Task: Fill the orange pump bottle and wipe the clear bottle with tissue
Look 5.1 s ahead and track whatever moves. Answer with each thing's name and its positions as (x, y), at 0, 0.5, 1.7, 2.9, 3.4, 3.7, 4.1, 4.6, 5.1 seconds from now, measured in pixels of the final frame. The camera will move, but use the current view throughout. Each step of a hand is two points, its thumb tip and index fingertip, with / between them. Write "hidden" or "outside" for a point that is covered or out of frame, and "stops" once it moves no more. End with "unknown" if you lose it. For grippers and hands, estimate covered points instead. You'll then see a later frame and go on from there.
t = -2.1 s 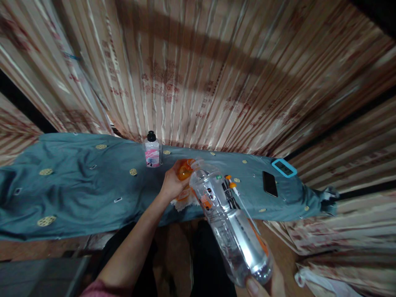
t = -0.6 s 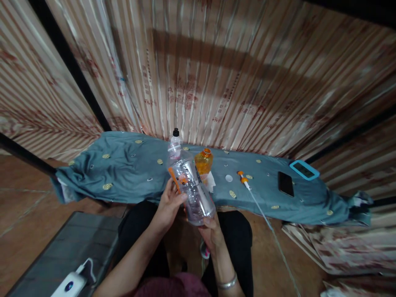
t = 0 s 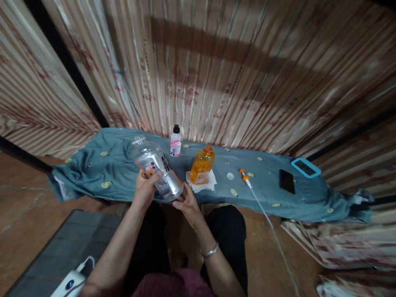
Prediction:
large clear plastic bottle with orange label: (158, 172) hidden (155, 155) stops
orange pump head with white tube: (246, 178) (246, 178) (246, 178) (267, 180) (289, 164) (271, 136) (265, 117) (218, 136) (212, 146)
right hand: (177, 196)/(180, 182) (201, 201)/(203, 192) (213, 184)/(216, 181) (262, 175)/(263, 176) (299, 155)/(289, 154) (283, 128)/(276, 128) (273, 107)/(266, 113) (213, 135)/(213, 134) (207, 145)/(206, 144)

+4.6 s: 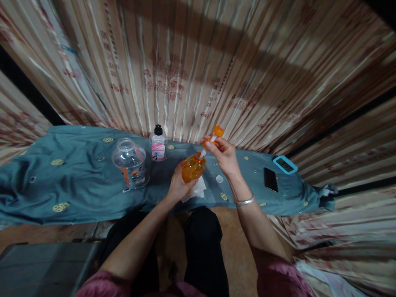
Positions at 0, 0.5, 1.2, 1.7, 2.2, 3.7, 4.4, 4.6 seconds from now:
orange pump head with white tube: (210, 142) (203, 152) (201, 153) (212, 143) (218, 139) (200, 153) stops
right hand: (206, 142)/(204, 138) (197, 152)/(195, 150) (195, 163)/(196, 152) (206, 150)/(207, 145) (209, 147)/(212, 141) (193, 159)/(198, 154) (195, 159)/(194, 152) (195, 159)/(193, 153)

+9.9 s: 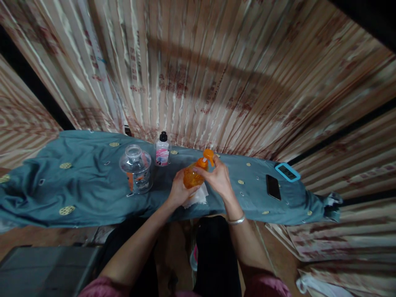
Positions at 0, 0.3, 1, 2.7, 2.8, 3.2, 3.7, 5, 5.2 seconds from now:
white tissue: (199, 196) (199, 196) (199, 196) hidden hidden (205, 173) (190, 161) (198, 169) (199, 167)
left hand: (198, 186)/(190, 171) (198, 186)/(190, 171) (198, 186)/(190, 171) (197, 184)/(189, 171) (197, 184)/(189, 172) (198, 184)/(189, 170) (197, 187)/(189, 162) (199, 171)/(194, 160) (201, 168)/(199, 158)

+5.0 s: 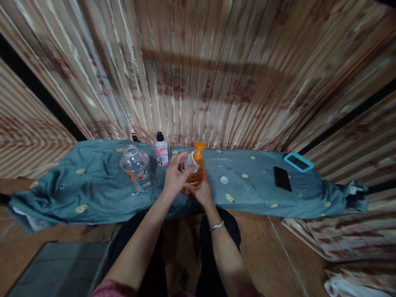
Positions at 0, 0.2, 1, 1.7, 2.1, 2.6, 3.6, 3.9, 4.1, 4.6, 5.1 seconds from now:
orange pump head with white tube: (198, 154) (200, 153) (196, 153) (197, 154) (195, 151) (194, 155) (192, 154) (202, 155) (201, 156) (199, 155) (209, 144)
white tissue: (190, 163) (192, 161) (192, 164) (183, 178) (193, 161) (187, 165) (184, 160) (193, 170) (190, 175) (184, 178) (187, 190)
left hand: (194, 166)/(189, 156) (196, 163)/(195, 153) (196, 175)/(189, 158) (180, 174)/(183, 167) (197, 166)/(190, 152) (193, 169)/(185, 156) (194, 164)/(189, 154) (200, 178)/(189, 161) (193, 177)/(188, 165) (183, 170)/(190, 175) (186, 178)/(197, 178)
right hand: (188, 177)/(193, 169) (189, 176)/(194, 169) (189, 176)/(193, 170) (187, 178)/(193, 169) (187, 179)/(194, 171) (186, 179)/(190, 173) (183, 174)/(184, 168) (186, 176)/(188, 170) (188, 177)/(192, 171) stops

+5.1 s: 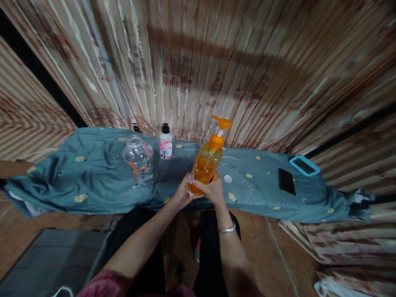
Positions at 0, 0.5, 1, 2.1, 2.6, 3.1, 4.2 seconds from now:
orange translucent bottle: (206, 167) (206, 167) (200, 170) (200, 165) (194, 163) (192, 163) (180, 157)
orange pump head with white tube: (217, 140) (219, 144) (206, 150) (207, 151) (195, 147) (188, 141) (178, 133)
white tissue: (189, 186) (177, 178) (171, 178) (213, 159) (204, 165) (201, 169) hidden
left hand: (190, 173)/(200, 175) (178, 174)/(178, 177) (170, 177)/(173, 170) (209, 177)/(198, 155) (203, 175)/(194, 155) (200, 168)/(191, 158) (187, 159)/(178, 148)
right hand: (196, 174)/(198, 169) (198, 169)/(200, 166) (195, 183)/(206, 170) (212, 151)/(207, 148) (197, 159)/(198, 157) (197, 160)/(197, 159) (187, 180)/(196, 170)

